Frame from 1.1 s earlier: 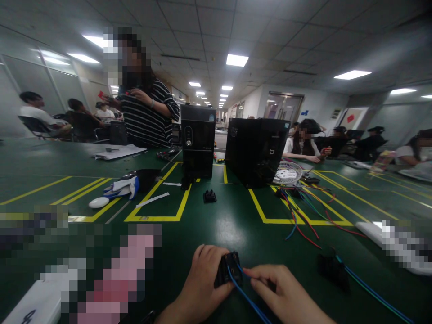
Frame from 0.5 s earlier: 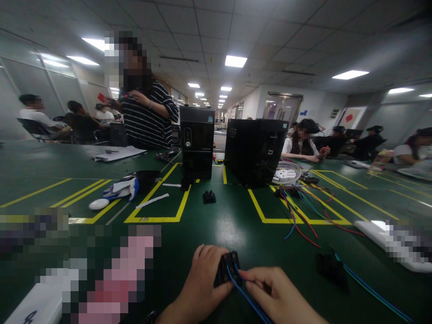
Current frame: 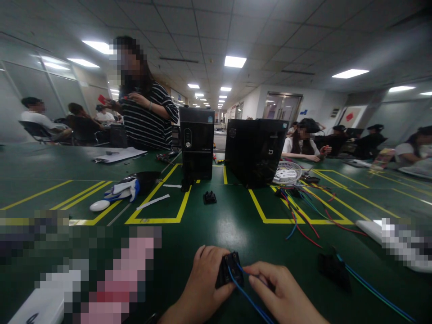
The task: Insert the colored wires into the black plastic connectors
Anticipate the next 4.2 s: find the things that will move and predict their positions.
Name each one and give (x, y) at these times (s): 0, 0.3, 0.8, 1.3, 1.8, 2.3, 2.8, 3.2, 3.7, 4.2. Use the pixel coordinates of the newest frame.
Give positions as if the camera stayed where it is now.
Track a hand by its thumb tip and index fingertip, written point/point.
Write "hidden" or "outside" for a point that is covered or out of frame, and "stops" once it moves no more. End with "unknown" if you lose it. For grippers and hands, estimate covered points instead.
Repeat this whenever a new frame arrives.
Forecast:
right hand: (248, 276)/(240, 276) (250, 283)/(241, 287) (249, 280)/(238, 281) (251, 277)/(238, 275) (256, 279)/(242, 280) (253, 285)/(238, 282) (250, 288)/(237, 282) (258, 279)/(248, 282) (247, 293)/(239, 296) (254, 280)/(245, 283)

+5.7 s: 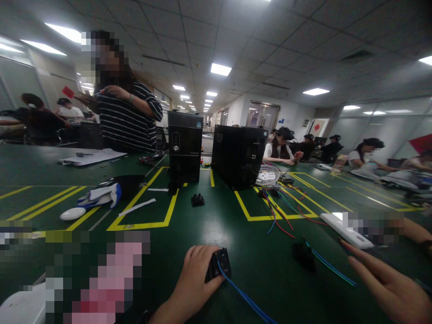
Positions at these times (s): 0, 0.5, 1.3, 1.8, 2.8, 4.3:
black plastic connector: (303, 255) (303, 255) (303, 255) (302, 250) (304, 246) (302, 242)
blue wire: hidden (316, 254) (314, 253) (315, 252) (316, 248) (334, 254)
blue wire: (244, 294) (245, 294) (245, 295) (246, 293) (245, 294) (228, 270)
right hand: (352, 262)/(344, 245) (320, 254)/(311, 248) (318, 257)/(310, 250) (317, 250)/(309, 244) (318, 247)/(309, 237) (232, 273)/(223, 272)

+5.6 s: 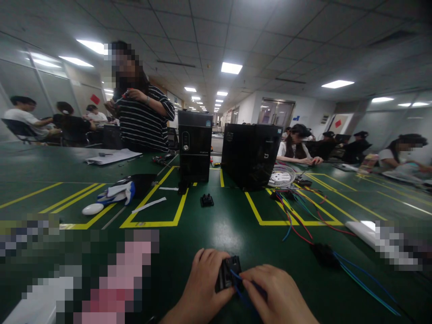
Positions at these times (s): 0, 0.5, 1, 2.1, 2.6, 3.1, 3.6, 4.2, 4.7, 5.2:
blue wire: (238, 277) (229, 276) (235, 274) (238, 281) (232, 278) (240, 272) (233, 277) (235, 274) (353, 238) (343, 251)
blue wire: (243, 301) (243, 301) (242, 301) (248, 304) (248, 304) (247, 304) (243, 298) (239, 290) (255, 305) (260, 310)
right hand: (247, 281)/(238, 285) (241, 291)/(231, 294) (245, 279)/(235, 281) (248, 284)/(240, 291) (242, 285)/(231, 287) (250, 273)/(240, 278) (245, 284)/(236, 288) (244, 271)/(238, 267) (354, 246)/(355, 234) unknown

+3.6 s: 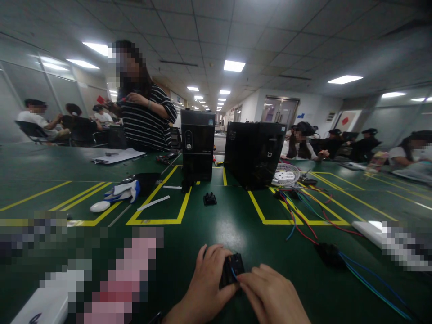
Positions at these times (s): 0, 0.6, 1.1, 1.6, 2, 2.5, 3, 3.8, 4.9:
blue wire: (236, 275) (238, 271) (360, 237) (350, 251) (345, 258) hidden hidden hidden (366, 261)
blue wire: (246, 296) (242, 288) (258, 303) (263, 309) (262, 308) (263, 308) (263, 308) (263, 306) (241, 286)
right hand: (248, 282)/(239, 286) (247, 269)/(240, 265) (361, 247)/(362, 233) unknown

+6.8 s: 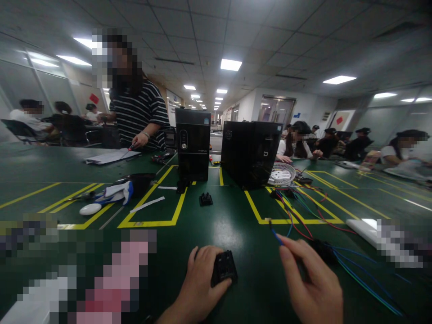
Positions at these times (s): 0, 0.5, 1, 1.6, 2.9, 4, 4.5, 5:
black plastic connector: (225, 267) (225, 269) (223, 269) (223, 267) (224, 258) (227, 212) (224, 205) (221, 198)
black plastic connector: (324, 251) (324, 251) (324, 251) (325, 254) (322, 252) hidden hidden (228, 273)
blue wire: (278, 238) (350, 245) (364, 284) (341, 259) hidden hidden hidden hidden
left hand: (224, 279)/(226, 258) (224, 278)/(227, 258) (226, 276)/(223, 253) (223, 275)/(222, 248) (216, 276)/(234, 261) (229, 227)/(233, 212) (228, 212)/(230, 199) (215, 287)/(233, 248)
right hand: (281, 252)/(273, 239) (352, 258)/(347, 243) (376, 293)/(363, 284) (346, 260)/(336, 256) (343, 260)/(326, 249) unknown

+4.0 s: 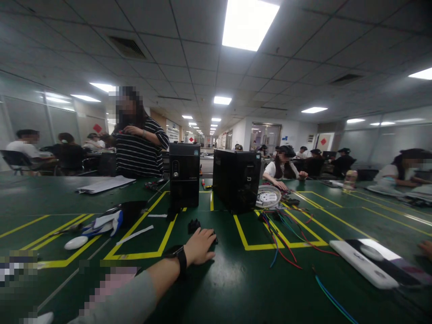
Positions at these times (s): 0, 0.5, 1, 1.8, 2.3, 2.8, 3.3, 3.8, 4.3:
black plastic connector: (212, 238) (209, 231) (206, 224) (206, 224) (203, 223) (231, 229) stops
left hand: (215, 255)/(219, 238) (214, 239)/(217, 225) (193, 322)/(215, 276) outside/(213, 306) unknown

